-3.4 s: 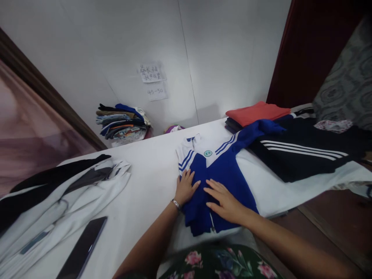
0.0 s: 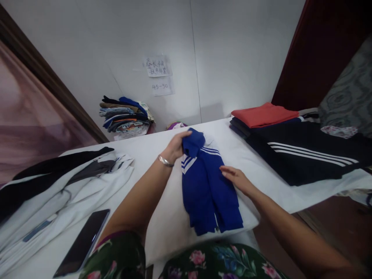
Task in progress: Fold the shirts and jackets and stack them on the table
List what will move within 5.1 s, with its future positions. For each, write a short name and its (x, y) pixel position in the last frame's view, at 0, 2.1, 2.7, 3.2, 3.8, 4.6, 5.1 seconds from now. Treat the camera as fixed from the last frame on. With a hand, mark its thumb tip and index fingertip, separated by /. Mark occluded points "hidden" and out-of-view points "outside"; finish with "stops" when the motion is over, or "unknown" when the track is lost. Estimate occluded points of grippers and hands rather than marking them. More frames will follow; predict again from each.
blue and white track jacket: hidden (210, 183) (170, 196) (171, 196) (196, 187) (201, 187) (202, 184)
right hand: (222, 173)/(218, 168) (232, 196)/(227, 189) (185, 228)/(182, 222) (209, 149)/(215, 144) (247, 158)/(250, 157) (242, 158)/(243, 155) (244, 158)/(245, 153)

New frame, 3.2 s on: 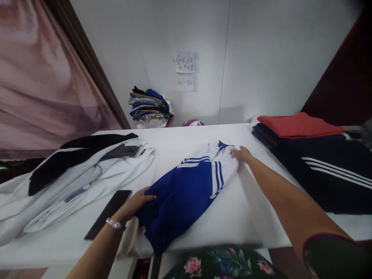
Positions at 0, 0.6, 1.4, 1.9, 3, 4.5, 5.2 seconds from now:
blue and white track jacket: (187, 191) (214, 188) (217, 188) (219, 185) (218, 188) (216, 190) (215, 188)
left hand: (160, 197)/(161, 191) (174, 181)/(178, 175) (191, 190)/(190, 181) (190, 188)/(189, 183) (184, 182)/(180, 183) (183, 170)/(180, 170) (184, 178)/(180, 178)
right hand: (229, 151)/(236, 148) (272, 168)/(275, 168) (265, 167)/(266, 165) (269, 168)/(270, 163) (272, 200)/(265, 196) (243, 156)/(240, 154) (244, 159)/(242, 159)

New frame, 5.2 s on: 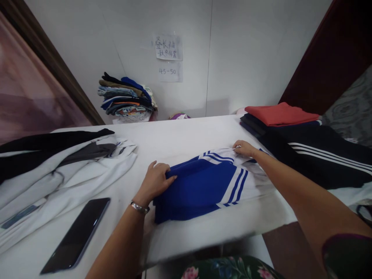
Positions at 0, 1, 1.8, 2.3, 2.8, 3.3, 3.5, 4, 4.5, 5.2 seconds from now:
right hand: (236, 150)/(233, 150) (242, 161)/(240, 159) (235, 151)/(235, 150) (235, 151)/(234, 152) (231, 160)/(233, 159) (229, 149)/(230, 148) (230, 145)/(232, 144) (235, 158)/(237, 157) (239, 151)/(237, 147) (253, 156)/(250, 157)

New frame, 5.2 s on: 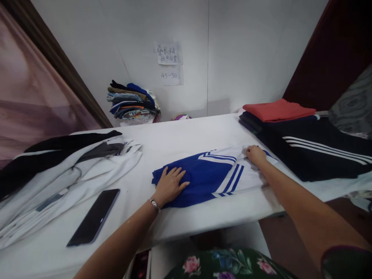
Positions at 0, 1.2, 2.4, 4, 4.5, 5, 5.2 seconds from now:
blue and white track jacket: (213, 177) (216, 177) (209, 177) (198, 178) stops
left hand: (188, 181)/(186, 169) (163, 167)/(165, 162) (164, 167)/(158, 155) (155, 171)/(141, 165) (155, 171)/(142, 165) unknown
right hand: (249, 152)/(247, 153) (219, 159)/(216, 151) (209, 172)/(207, 162) (236, 167)/(232, 163) (247, 160)/(238, 160) (236, 165)/(234, 160) (232, 163)/(230, 160)

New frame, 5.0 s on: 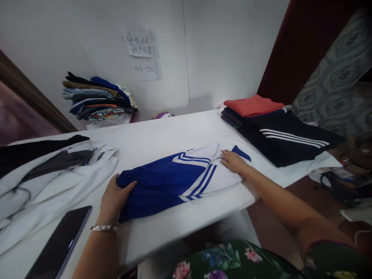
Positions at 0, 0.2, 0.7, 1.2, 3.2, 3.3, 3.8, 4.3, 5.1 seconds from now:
blue and white track jacket: (185, 178) (186, 178) (190, 177) (192, 176) (219, 168) stops
right hand: (222, 160)/(219, 156) (218, 159)/(216, 157) (183, 179)/(181, 167) (184, 179)/(181, 168) (250, 149)/(246, 146) (253, 155)/(255, 149) (239, 171)/(248, 158) (238, 165)/(244, 154) (225, 157)/(226, 149)

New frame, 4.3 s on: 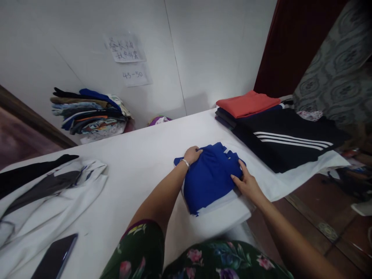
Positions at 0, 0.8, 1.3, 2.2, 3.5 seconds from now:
blue and white track jacket: (212, 177) (211, 176) (209, 177) (193, 169) (193, 166)
left hand: (202, 150)/(201, 151) (197, 165)/(195, 159) (189, 173)/(191, 174) (180, 201)/(177, 187) (171, 198)/(179, 192)
right hand: (232, 175)/(238, 160) (218, 165)/(220, 155) (228, 163)/(230, 154) (226, 182)/(220, 174) (216, 176)/(209, 173)

